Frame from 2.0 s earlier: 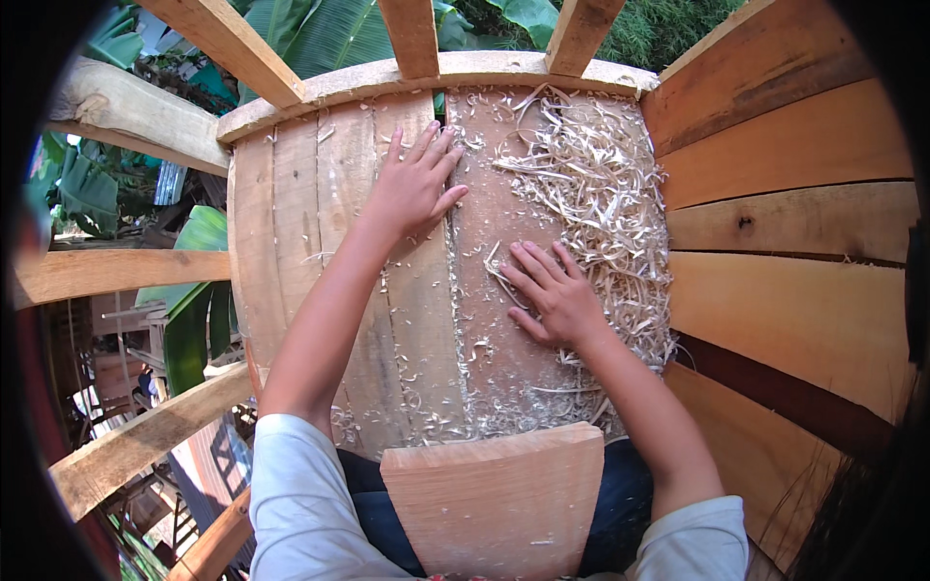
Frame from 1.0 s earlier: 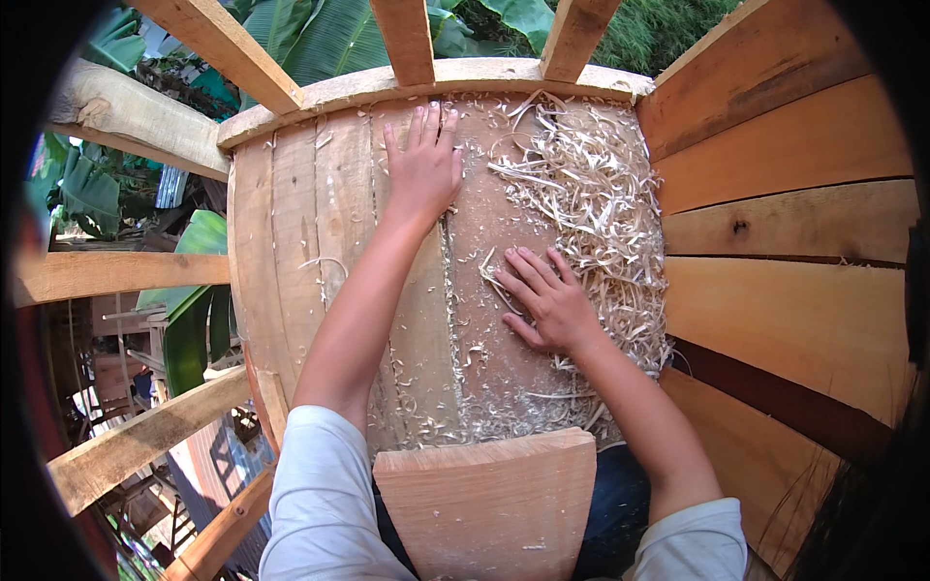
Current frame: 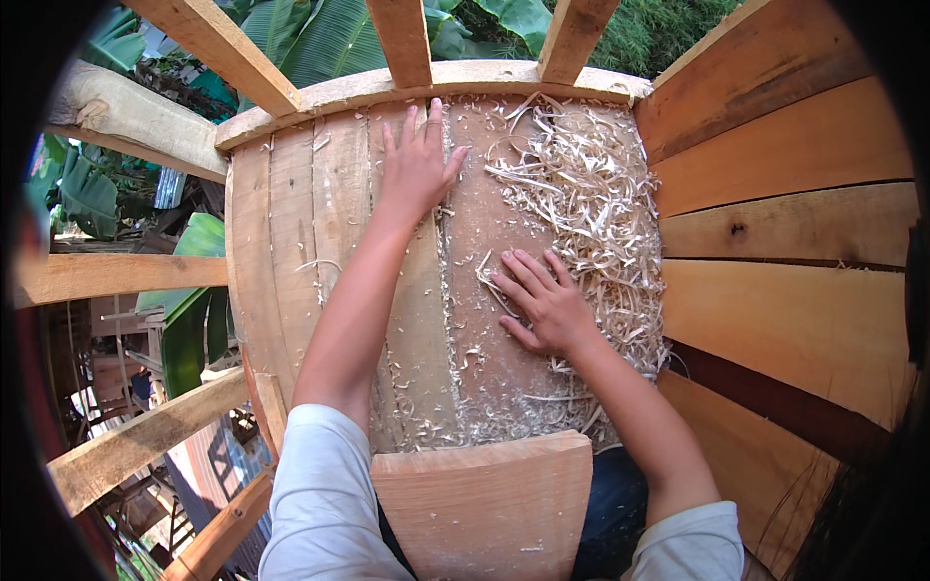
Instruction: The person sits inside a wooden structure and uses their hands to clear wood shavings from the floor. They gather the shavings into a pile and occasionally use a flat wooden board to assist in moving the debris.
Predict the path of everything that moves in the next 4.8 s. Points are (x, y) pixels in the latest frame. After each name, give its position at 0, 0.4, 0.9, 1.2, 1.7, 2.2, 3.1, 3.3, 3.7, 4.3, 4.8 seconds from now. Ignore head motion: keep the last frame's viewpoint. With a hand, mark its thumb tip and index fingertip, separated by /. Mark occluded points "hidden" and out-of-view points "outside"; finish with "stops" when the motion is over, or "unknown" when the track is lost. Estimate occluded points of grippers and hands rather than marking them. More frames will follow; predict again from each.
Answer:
pile of wood shavings: (593, 206) (593, 206) (593, 206) (593, 206) (593, 206) (587, 211) (590, 204) (590, 204) (580, 205) (576, 196) (583, 207)
left hand: (463, 147)/(437, 104) (483, 141)/(468, 103) (469, 138)/(464, 108) (463, 128)/(454, 101) (455, 204)/(454, 160) (401, 348)/(378, 300) (398, 343)/(379, 298) (395, 342)/(376, 297) stops
right hand: (503, 318)/(498, 272) (503, 318)/(497, 272) (502, 318)/(496, 272) (503, 317)/(497, 271) (502, 318)/(497, 272) (538, 288)/(539, 272) (599, 326)/(608, 307) (577, 351)/(582, 335) (622, 370)/(624, 363) (619, 415)/(622, 414) (574, 427)/(574, 430)

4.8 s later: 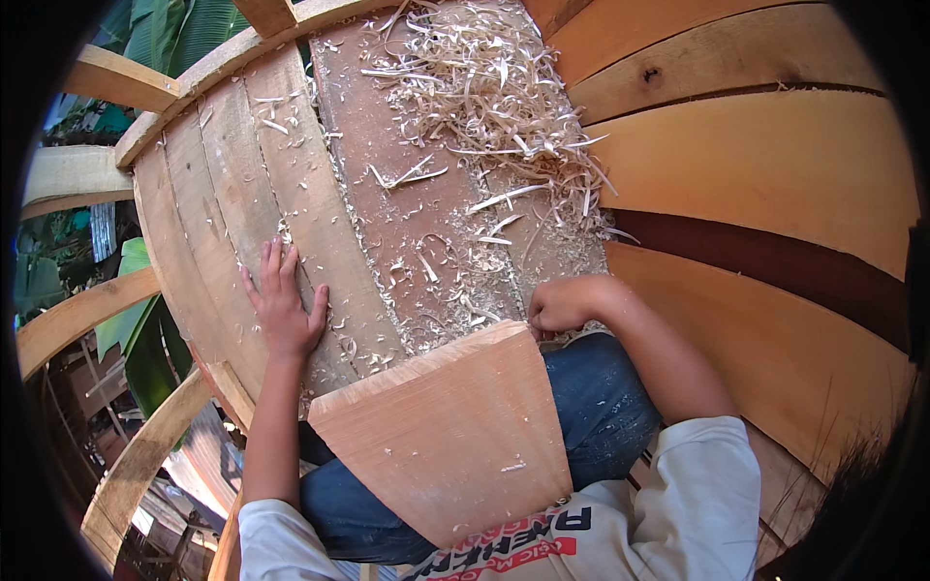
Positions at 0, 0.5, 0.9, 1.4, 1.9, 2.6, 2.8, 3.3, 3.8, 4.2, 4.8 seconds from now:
pile of wood shavings: (487, 99) (487, 100) (500, 97) (491, 85) (449, 72) (468, 57) (460, 58) (459, 67) (462, 60) (467, 54) (455, 58)
right hand: (533, 325)/(535, 330) (443, 285)/(437, 283) (480, 307)/(487, 308) (502, 234)/(514, 231) (393, 166)/(396, 162) (373, 72)/(375, 59) (370, 46)/(376, 39) (372, 63)/(374, 64) (349, 52)/(350, 30) (349, 51)/(332, 26) (343, 53)/(314, 30)

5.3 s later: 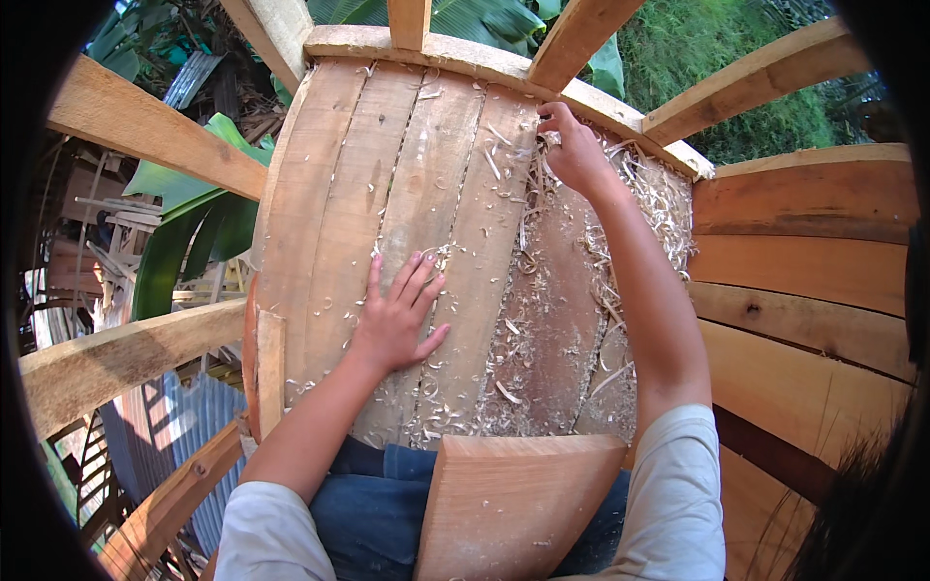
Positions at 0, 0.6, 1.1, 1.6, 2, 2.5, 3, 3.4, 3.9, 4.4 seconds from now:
right hand: (565, 143)/(552, 108) (562, 142)/(558, 109) (561, 151)/(554, 130) (543, 142)/(545, 122) (550, 148)/(545, 128) (554, 142)/(546, 120) (557, 150)/(548, 115) (561, 144)/(556, 118) (542, 148)/(543, 132) (545, 143)/(543, 136)

